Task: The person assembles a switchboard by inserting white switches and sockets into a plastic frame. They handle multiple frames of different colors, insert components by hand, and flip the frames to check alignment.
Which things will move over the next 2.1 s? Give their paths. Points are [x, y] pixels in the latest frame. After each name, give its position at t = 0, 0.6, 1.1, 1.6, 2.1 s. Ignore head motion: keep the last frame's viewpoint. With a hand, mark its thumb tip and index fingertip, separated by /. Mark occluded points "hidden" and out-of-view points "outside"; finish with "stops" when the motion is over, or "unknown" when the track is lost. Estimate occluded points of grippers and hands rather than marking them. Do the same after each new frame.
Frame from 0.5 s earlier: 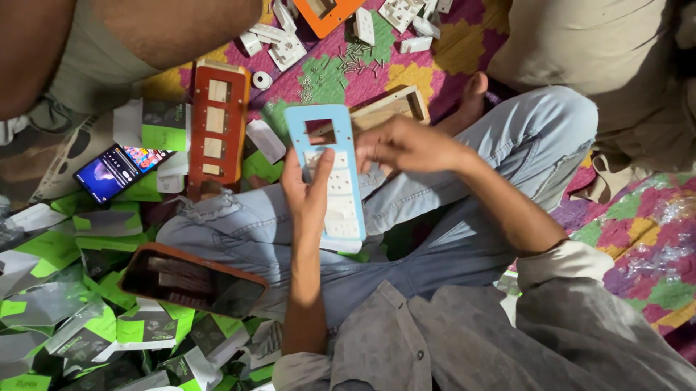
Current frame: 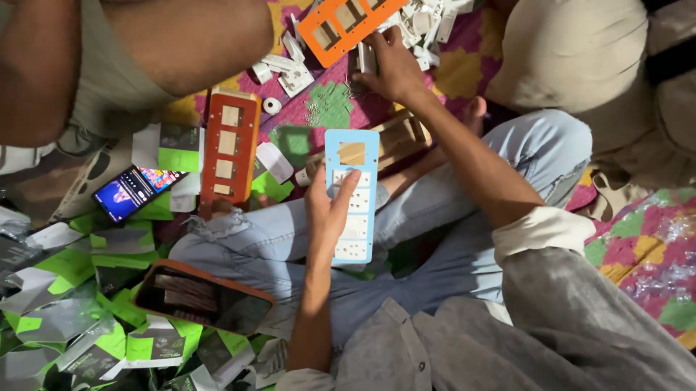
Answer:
light blue switchboard frame: [351, 197] [353, 197] [356, 197] [363, 195] [366, 194]
white socket module: [367, 58] [382, 111] [363, 151] [365, 159] [371, 160]
left hand: [356, 173]/[346, 160] [358, 173]/[344, 157] [368, 175]/[348, 159] [369, 171]/[356, 167] [388, 182]/[350, 164]
right hand: [354, 81]/[366, 32] [378, 138]/[370, 94] [377, 154]/[367, 133] [376, 150]/[380, 117] [384, 118]/[384, 119]

